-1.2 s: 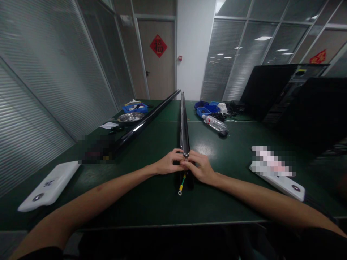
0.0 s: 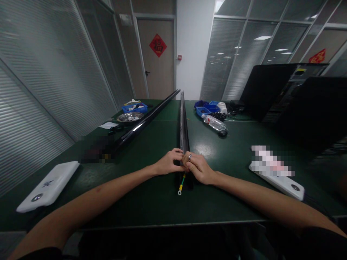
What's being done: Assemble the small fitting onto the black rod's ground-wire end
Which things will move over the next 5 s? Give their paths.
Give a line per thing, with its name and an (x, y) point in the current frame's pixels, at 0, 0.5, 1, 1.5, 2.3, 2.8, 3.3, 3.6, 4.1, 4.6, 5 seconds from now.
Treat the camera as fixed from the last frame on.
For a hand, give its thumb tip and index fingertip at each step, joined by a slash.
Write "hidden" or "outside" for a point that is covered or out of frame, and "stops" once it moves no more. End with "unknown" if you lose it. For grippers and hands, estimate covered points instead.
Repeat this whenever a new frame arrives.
small silver metal fitting: (189, 157) (189, 157) (189, 157) (189, 157) (185, 160) (184, 159) (190, 153) (193, 153) (192, 150) (192, 154) (195, 155)
right hand: (181, 166)/(183, 173) (180, 166)/(182, 173) (181, 166)/(182, 172) (181, 166)/(182, 173) (179, 167)/(180, 175) (177, 167)/(179, 175) (181, 162)/(181, 170) (180, 161)/(181, 169) (182, 158)/(182, 167) (181, 162)/(180, 170) (184, 162)/(181, 170)

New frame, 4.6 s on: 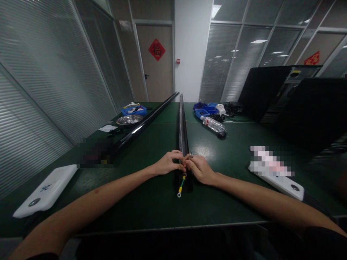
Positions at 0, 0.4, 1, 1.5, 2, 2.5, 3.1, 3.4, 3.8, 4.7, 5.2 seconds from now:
small silver metal fitting: (191, 155) (194, 156) (194, 159) (193, 161) (193, 163) (193, 162) (193, 162) (195, 163) hidden hidden hidden
left hand: (181, 173)/(177, 172) (180, 170)/(179, 172) (181, 173)/(181, 173) (181, 172)/(181, 173) (181, 174)/(180, 174) (182, 174)/(180, 175) (182, 175)/(182, 174) (182, 175)/(181, 175) stops
right hand: (180, 164)/(180, 171) (183, 163)/(181, 171) (183, 163)/(184, 171) (182, 165)/(184, 171) (181, 168)/(184, 175) (182, 167)/(183, 175) (186, 166)/(183, 166) (186, 164)/(185, 164) (185, 164)/(187, 170) stops

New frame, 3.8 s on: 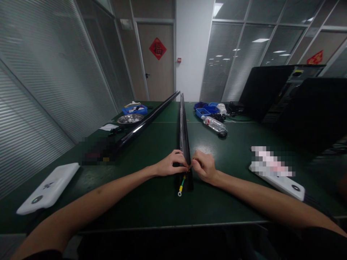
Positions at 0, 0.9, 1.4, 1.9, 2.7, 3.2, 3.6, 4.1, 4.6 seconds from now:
right hand: (186, 163)/(188, 169) (187, 163)/(189, 170) (187, 162)/(189, 170) (188, 162)/(190, 170) (188, 163)/(189, 170) (187, 160)/(181, 163) (181, 165)/(180, 167) (180, 166)/(180, 169) (179, 168)/(181, 171)

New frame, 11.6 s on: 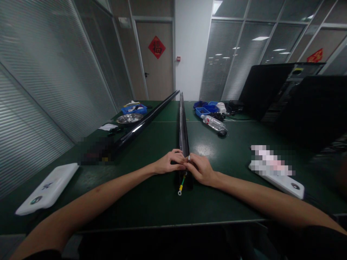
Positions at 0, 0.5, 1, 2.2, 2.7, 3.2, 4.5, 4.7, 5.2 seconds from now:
small silver metal fitting: (189, 158) (188, 159) (187, 159) (188, 158) (188, 159) (181, 160) (184, 162) (184, 162) (187, 158)

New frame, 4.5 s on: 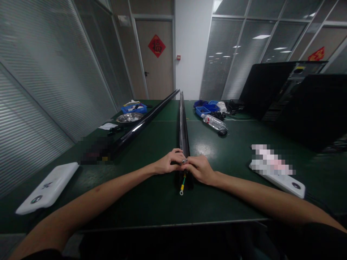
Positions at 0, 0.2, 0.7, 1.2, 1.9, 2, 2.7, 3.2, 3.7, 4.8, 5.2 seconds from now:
small silver metal fitting: (184, 161) (184, 162) (187, 158) stops
right hand: (177, 169)/(179, 173) (177, 170)/(178, 173) (179, 166)/(181, 172) (180, 163)/(180, 171) stops

